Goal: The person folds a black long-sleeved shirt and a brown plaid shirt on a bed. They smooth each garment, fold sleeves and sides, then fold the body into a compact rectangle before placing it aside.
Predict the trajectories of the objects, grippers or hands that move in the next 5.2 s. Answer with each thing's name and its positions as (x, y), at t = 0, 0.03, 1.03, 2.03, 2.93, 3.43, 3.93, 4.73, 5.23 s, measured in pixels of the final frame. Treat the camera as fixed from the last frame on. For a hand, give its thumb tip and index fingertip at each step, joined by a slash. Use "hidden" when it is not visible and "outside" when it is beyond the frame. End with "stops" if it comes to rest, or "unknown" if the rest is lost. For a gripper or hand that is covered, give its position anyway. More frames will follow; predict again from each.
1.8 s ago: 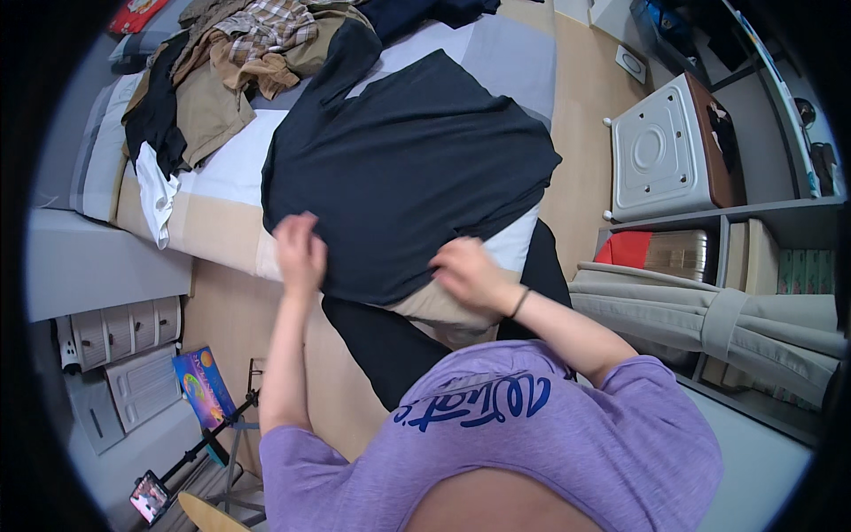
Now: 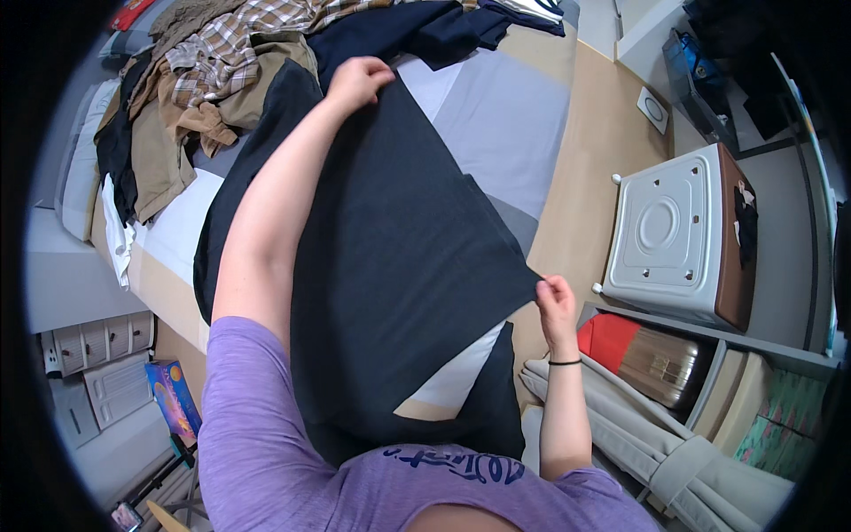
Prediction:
black long-sleeved shirt: (386, 253) (386, 253) (362, 249) (362, 249) (354, 245) (338, 239) (331, 231) (338, 219) (332, 210)
left hand: (391, 82)/(389, 79) (386, 69)/(384, 68) (347, 264)/(336, 237) (343, 375)/(326, 352) (361, 406)/(374, 406) (304, 387)/(302, 353) (307, 358)/(296, 375) (319, 300)/(302, 291) (301, 281)/(291, 269)
right hand: (542, 284)/(542, 283) (550, 283)/(550, 283) (517, 245)/(532, 225) (516, 230)/(527, 204) (525, 244)/(528, 250) (526, 199)/(515, 204) (456, 275)/(466, 279) (525, 284)/(524, 292) (430, 173)/(420, 144)

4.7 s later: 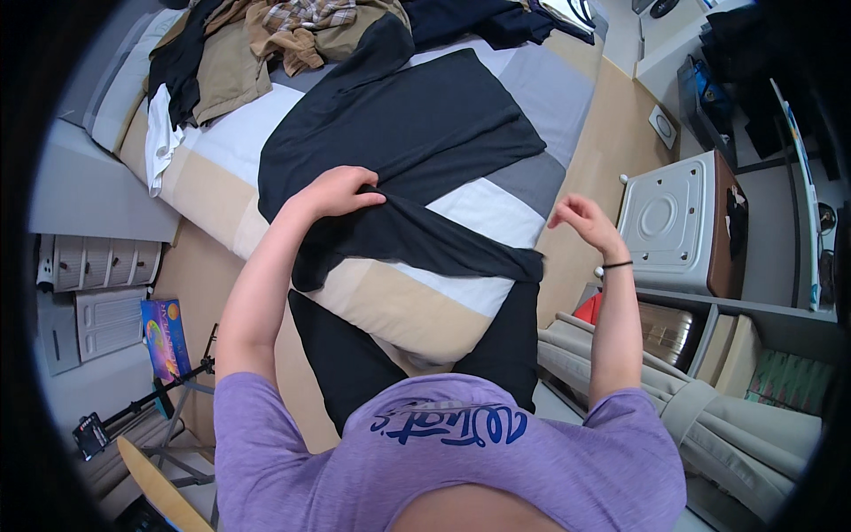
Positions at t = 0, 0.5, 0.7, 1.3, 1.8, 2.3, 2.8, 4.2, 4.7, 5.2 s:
black long-sleeved shirt: (392, 153) (387, 146) (387, 149) (400, 145) (388, 150) (383, 157) (383, 155) (394, 187) (400, 197) (386, 207)
left hand: (381, 200)/(365, 192) (365, 183)/(356, 173) (365, 183)/(359, 175) (352, 162)/(348, 156) (322, 252)/(308, 230) (283, 252)/(278, 246) (326, 233)/(327, 223) (288, 289)/(297, 277) (379, 283)/(382, 269) (286, 268)/(277, 262)
right hand: (556, 211)/(553, 221) (485, 122)/(480, 98) (507, 144)/(515, 146) (564, 161)/(565, 149) (536, 120)/(542, 107) (538, 127)/(546, 119) (539, 122)/(548, 112) (555, 199)/(539, 185) (483, 218)/(483, 200) (363, 198)/(372, 189)

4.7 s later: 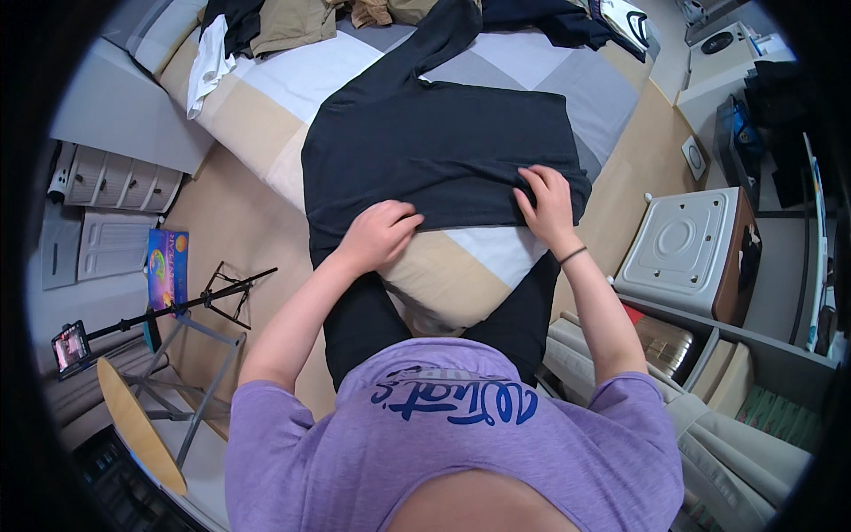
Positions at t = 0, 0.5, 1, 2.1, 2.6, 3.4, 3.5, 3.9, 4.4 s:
black long-sleeved shirt: (445, 157) (424, 169) (427, 164) (448, 155) (447, 155) (443, 160) (442, 158) (439, 182) (440, 189)
left hand: (410, 233)/(416, 219) (317, 205)/(308, 198) (315, 226)/(312, 220) (448, 215)/(457, 185) (435, 198)/(429, 165) (377, 73)/(365, 86) (371, 66)/(367, 81) (344, 139)/(334, 154) (428, 129)/(409, 131)
right hand: (520, 192)/(524, 175) (409, 151)/(419, 145) (385, 225)/(385, 216) (567, 163)/(576, 163) (515, 180)/(527, 152) (536, 104)/(542, 101) (541, 104)/(547, 102) (558, 170)/(563, 166) (465, 84)/(465, 101)

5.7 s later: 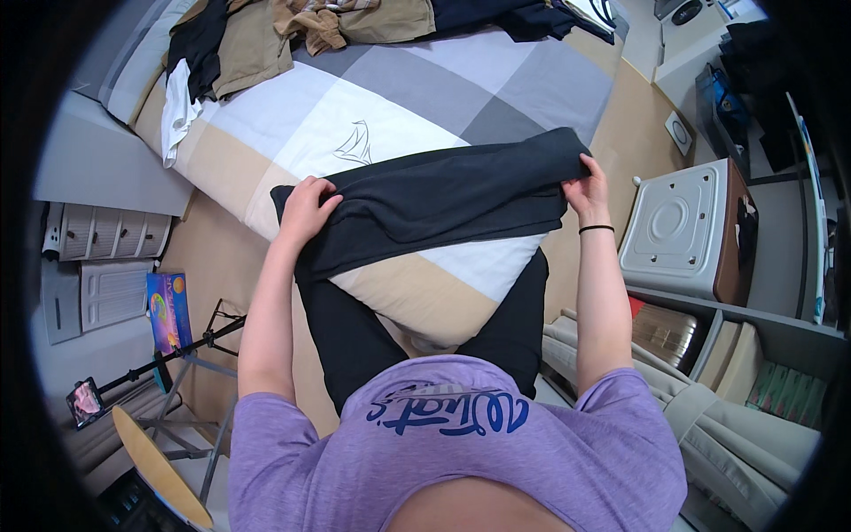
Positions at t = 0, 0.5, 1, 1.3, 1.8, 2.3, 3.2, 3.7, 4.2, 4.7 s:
black long-sleeved shirt: (439, 202) (419, 208) (418, 208) (432, 205) (432, 205) (432, 187) (420, 192) (410, 201) (403, 196) (397, 198)
left hand: (339, 199)/(330, 192) (309, 190)/(309, 193) (303, 185)/(301, 190) (318, 172)/(318, 154) (409, 212)/(408, 180) (400, 206)/(402, 175) (507, 212)/(506, 179) (378, 201)/(384, 182) (421, 193)/(382, 174) (373, 206)/(348, 178)
right hand: (580, 155)/(573, 153) (450, 172)/(449, 152) (444, 151)/(453, 149) (440, 159)/(447, 138) (581, 170)/(591, 167) (573, 167)/(568, 174) (552, 174)/(563, 184) (479, 155)/(497, 141) (477, 184)/(483, 174) (463, 169)/(474, 175)

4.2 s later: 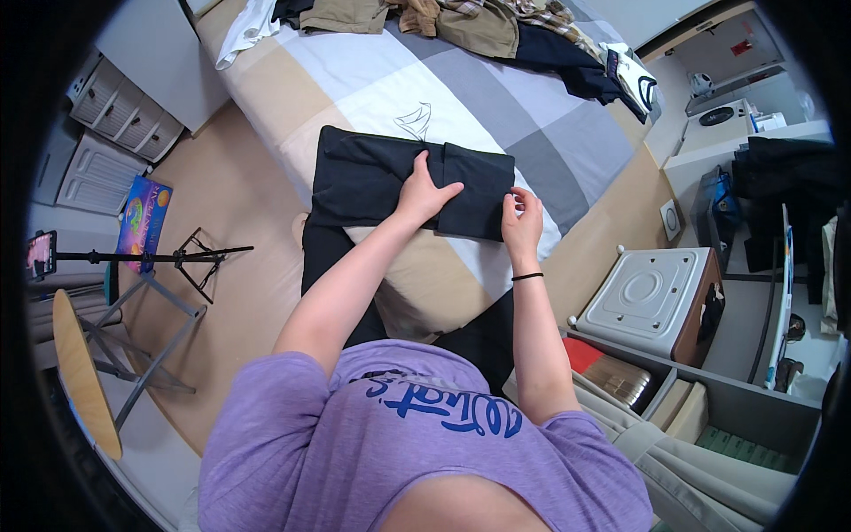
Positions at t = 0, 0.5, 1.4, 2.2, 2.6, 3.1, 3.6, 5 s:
black long-sleeved shirt: (432, 184) (422, 186) (447, 195) (439, 159) (475, 228) (476, 231) (472, 231) (464, 225)
left hand: (457, 184)/(426, 156) (414, 178)/(405, 144) (472, 241)/(475, 224) (419, 184)/(401, 154) (414, 207)/(405, 203) (459, 193)/(453, 189) (427, 205)/(429, 209) (431, 216)/(409, 192)
right hand: (507, 194)/(513, 188) (495, 179)/(499, 189) (484, 168)/(502, 162) (442, 172)/(451, 159) (534, 221)/(535, 221) (522, 210)/(526, 203) (522, 212)/(522, 206) (499, 242)/(512, 240)

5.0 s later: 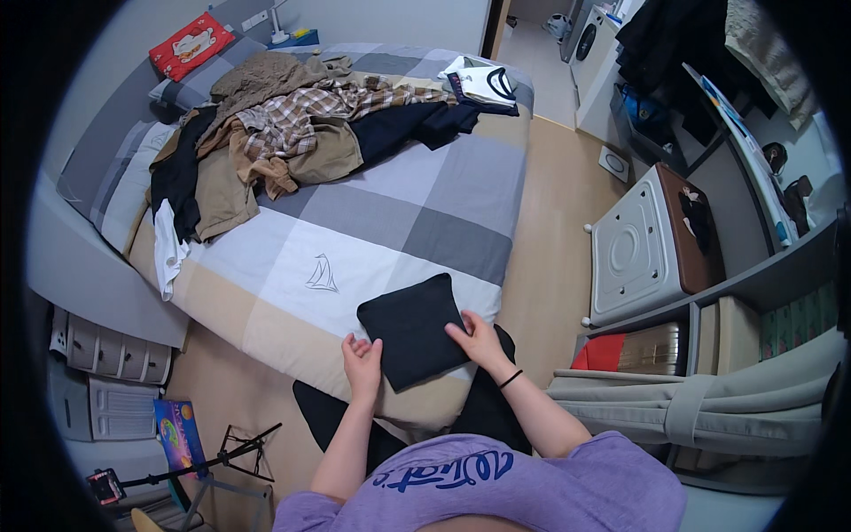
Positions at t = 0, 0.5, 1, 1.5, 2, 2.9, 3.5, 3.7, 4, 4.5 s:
black long-sleeved shirt: (414, 330) (431, 300) (489, 116) (480, 90) stops
brown plaid shirt: (303, 114) (303, 114) (303, 114) (303, 114) (303, 114) (292, 121) (292, 119) (295, 114) (320, 185) (380, 355)
left hand: (381, 340)/(355, 331) (392, 289)/(400, 278) (373, 261)/(364, 247) (374, 261)/(367, 248) (379, 258)/(371, 244) (382, 259)/(375, 246) (381, 259)/(374, 246) (381, 258)/(373, 245) (372, 263)/(362, 245) (344, 328)/(338, 310)
right hand: (447, 327)/(462, 314) (463, 298)/(450, 298) (505, 107)/(499, 106) (453, 163)/(459, 157) (390, 170)/(394, 168) (380, 120)/(380, 119) (375, 123)/(385, 119) (359, 146)/(374, 150) (388, 333)/(406, 337) (452, 480)/(472, 471)

